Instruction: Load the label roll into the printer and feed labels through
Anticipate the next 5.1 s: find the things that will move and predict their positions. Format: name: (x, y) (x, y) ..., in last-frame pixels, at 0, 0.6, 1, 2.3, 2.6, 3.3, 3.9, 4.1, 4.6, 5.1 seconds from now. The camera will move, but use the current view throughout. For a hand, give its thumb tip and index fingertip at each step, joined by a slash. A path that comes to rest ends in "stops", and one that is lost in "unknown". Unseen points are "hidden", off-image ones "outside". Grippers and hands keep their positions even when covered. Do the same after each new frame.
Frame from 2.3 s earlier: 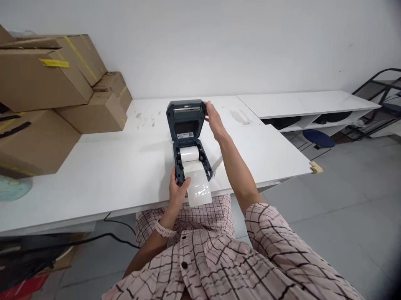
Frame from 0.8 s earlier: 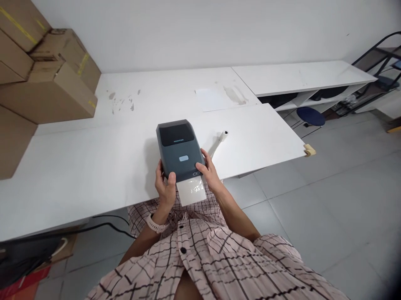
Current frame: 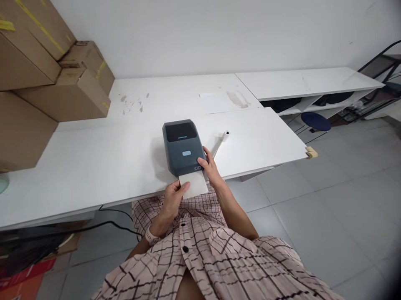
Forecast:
dark gray label printer: (184, 148) (183, 148) (183, 148) (180, 128) (180, 128) (180, 130) (181, 130) (180, 129) (180, 126) (180, 126)
large white label roll: (194, 184) (193, 183) (193, 183) (180, 143) (186, 139) (212, 129) stops
small white paper roll: (225, 136) (225, 136) (225, 136) (225, 136) (225, 136) (225, 130) (224, 123) (189, 130) (180, 151) (182, 150)
left hand: (191, 182)/(191, 184) (165, 172)/(164, 167) (175, 167)/(165, 155) (172, 151)/(167, 141) unknown

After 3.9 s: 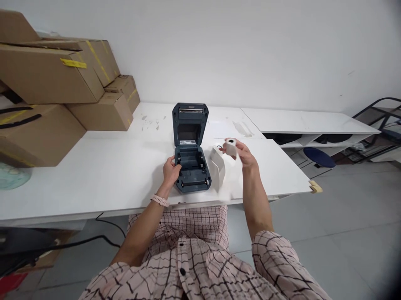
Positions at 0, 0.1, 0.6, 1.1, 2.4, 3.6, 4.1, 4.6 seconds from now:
dark gray label printer: (190, 149) (190, 148) (190, 145) (191, 145) (192, 164) stops
small white paper roll: (231, 148) (200, 150) (188, 168) (190, 167) (195, 192) (197, 194) stops
right hand: (231, 149)/(223, 142) (203, 154)/(196, 148) (189, 172)/(183, 171) (194, 184)/(186, 180) (205, 160)/(200, 154) (203, 172)/(207, 161) (195, 169)/(206, 151) (196, 168)/(206, 150)

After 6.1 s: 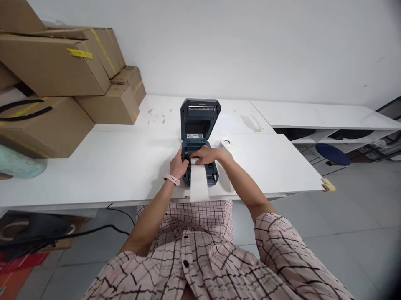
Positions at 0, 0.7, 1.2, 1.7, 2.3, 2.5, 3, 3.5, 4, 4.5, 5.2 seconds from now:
dark gray label printer: (199, 141) (196, 142) (196, 142) (197, 141) (198, 139) (198, 139) (198, 141) (199, 145) (199, 158) stops
large white label roll: (226, 146) (226, 146) (226, 144) (222, 138) (196, 155) (197, 155) (197, 156) (197, 156) (197, 156) (197, 156) (205, 195)
small white paper roll: (197, 162) (245, 155) (240, 158) stops
left hand: (185, 161)/(182, 148) (185, 160)/(181, 148) (184, 160)/(181, 147) (184, 161)/(182, 148) (185, 161)/(181, 148) (186, 160)/(181, 148) (197, 173)/(184, 159) (198, 178)/(184, 160) (191, 177)/(176, 163) (192, 172)/(187, 163) (194, 191)/(188, 190)
right hand: (196, 166)/(190, 162) (243, 159)/(244, 152) (229, 150)/(228, 137) (214, 142)/(213, 134) (195, 164)/(190, 153) (199, 180)/(194, 170) (210, 161)/(206, 152) (219, 113)/(214, 104) (212, 166)/(216, 153) (211, 170)/(213, 161) (212, 170)/(215, 160)

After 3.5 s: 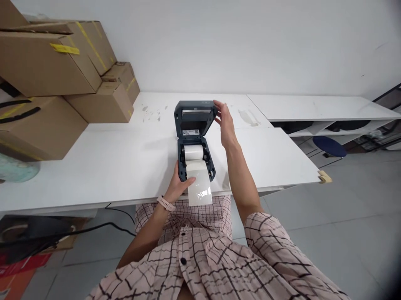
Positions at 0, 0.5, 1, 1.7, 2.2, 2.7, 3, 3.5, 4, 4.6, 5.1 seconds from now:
dark gray label printer: (195, 142) (196, 155) (196, 156) (195, 157) (195, 156) (196, 157) (198, 151) (194, 138) stops
large white label roll: (194, 152) (194, 152) (194, 152) (202, 192) (202, 191) (201, 188) (201, 188) (201, 188) (192, 152) (225, 133) (226, 144)
left hand: (195, 175)/(181, 157) (188, 174)/(173, 160) (189, 169)/(184, 160) (192, 188)/(186, 188) (201, 197)/(194, 205) (185, 174)/(177, 162) (177, 165)/(177, 151) (185, 158)/(179, 145) stops
right hand: (214, 108)/(209, 98) (208, 163)/(213, 149) (208, 166)/(211, 157) (208, 166)/(212, 156) (203, 160)/(214, 145) unknown

